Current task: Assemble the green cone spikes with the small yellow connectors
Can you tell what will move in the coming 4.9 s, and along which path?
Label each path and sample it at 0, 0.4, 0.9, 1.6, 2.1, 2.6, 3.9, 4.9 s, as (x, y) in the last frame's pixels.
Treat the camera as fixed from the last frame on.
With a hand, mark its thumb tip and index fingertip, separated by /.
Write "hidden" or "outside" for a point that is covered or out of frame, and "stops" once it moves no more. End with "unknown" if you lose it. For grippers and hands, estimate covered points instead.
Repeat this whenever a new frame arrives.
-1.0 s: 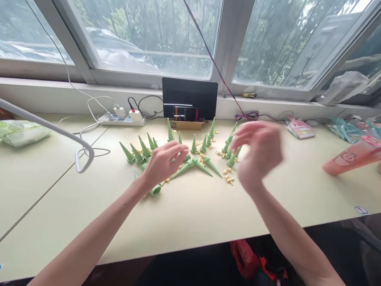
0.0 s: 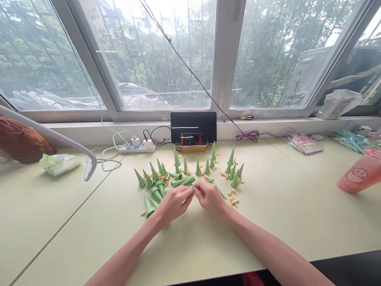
left hand: (191, 192)/(189, 202) (190, 195)/(188, 207) (196, 205)/(194, 217) (196, 199)/(196, 207) (196, 201)/(197, 209) (197, 201)/(196, 209) (198, 201)/(200, 208) (190, 193)/(194, 189)
right hand: (196, 188)/(195, 193) (197, 190)/(196, 196) (200, 187)/(198, 192) (200, 187)/(199, 191) (200, 188)/(199, 193) (201, 187)/(199, 192) (203, 186)/(201, 189) (210, 178)/(208, 180)

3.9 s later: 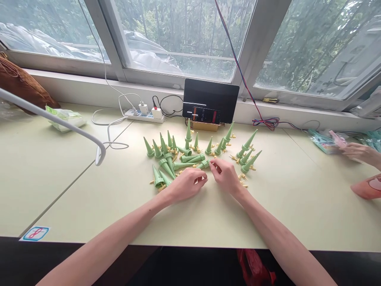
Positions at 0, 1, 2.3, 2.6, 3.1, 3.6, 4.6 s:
left hand: (204, 179)/(206, 185) (197, 169)/(202, 166) (201, 170)/(204, 169) (202, 169)/(205, 165) (200, 169)/(202, 169) (200, 170)/(200, 174) (199, 173)/(200, 175)
right hand: (212, 165)/(209, 167) (219, 159)/(216, 160) (210, 166)/(206, 160) (206, 169)/(202, 165) (204, 173)/(200, 173) stops

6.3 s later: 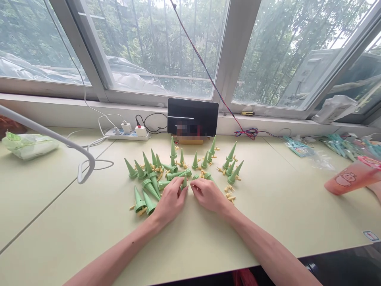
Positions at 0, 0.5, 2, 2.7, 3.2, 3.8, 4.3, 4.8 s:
green cone spike: (195, 178) (195, 178) (199, 180) (199, 181) (199, 186) (198, 186) (198, 186) (195, 184)
left hand: (187, 186)/(188, 185) (186, 177)/(185, 174) (189, 186)/(190, 185) (190, 187)/(190, 186) (190, 187)/(190, 185) (190, 184)/(190, 180) (187, 181)/(187, 177) (188, 182)/(187, 180)
right hand: (195, 187)/(190, 191) (197, 182)/(194, 187) (205, 176)/(200, 175) (206, 177)/(200, 177) (202, 181)/(200, 179) (203, 180)/(202, 183) (203, 175)/(200, 179) (198, 179)/(197, 185)

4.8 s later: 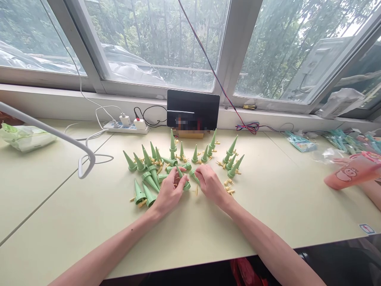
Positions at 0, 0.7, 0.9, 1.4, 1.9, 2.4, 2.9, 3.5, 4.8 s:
small yellow connector: (197, 191) (197, 191) (193, 193) (193, 189) (193, 190) (191, 192) (190, 191) (191, 182) (190, 178)
right hand: (198, 172)/(196, 179) (188, 205)/(192, 199) (188, 198)/(193, 196) (194, 187)/(194, 189) (196, 187)/(193, 190) (195, 189)/(191, 190) (192, 192)/(193, 190) (193, 182)/(196, 185) (192, 179)/(194, 181)

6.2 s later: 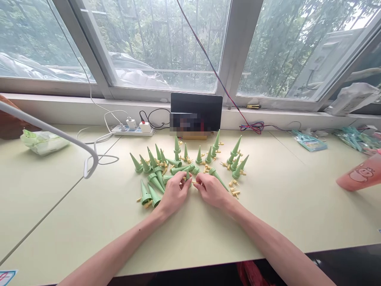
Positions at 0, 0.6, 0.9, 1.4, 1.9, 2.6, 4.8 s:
left hand: (192, 178)/(191, 181) (192, 181)/(193, 181) (192, 184)/(194, 183) (191, 185)/(194, 184) (192, 183)/(195, 177) (192, 183)/(191, 176) (192, 179)/(188, 172)
right hand: (197, 183)/(200, 187) (196, 183)/(199, 188) (197, 183)/(199, 188) (197, 183)/(199, 189) (196, 182)/(196, 186) (199, 177)/(199, 181) (221, 168)/(216, 163)

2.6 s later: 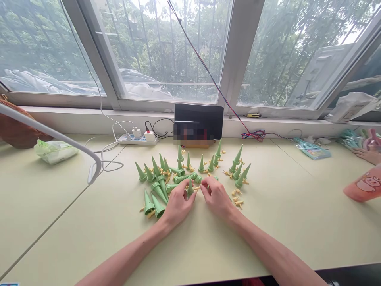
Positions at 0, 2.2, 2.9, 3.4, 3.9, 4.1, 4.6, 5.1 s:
left hand: (196, 191)/(195, 184) (195, 188)/(191, 181) (193, 188)/(191, 180) (194, 189)/(194, 185) (196, 190)/(197, 191) (193, 187)/(194, 186) (194, 182)/(192, 188) (197, 184)/(194, 190)
right hand: (203, 185)/(202, 190) (225, 177)/(219, 172) (205, 188)/(202, 192) (202, 192)/(197, 188) (202, 190)/(199, 194) (206, 185)/(205, 192) (203, 190)/(200, 190) (202, 191)/(200, 192)

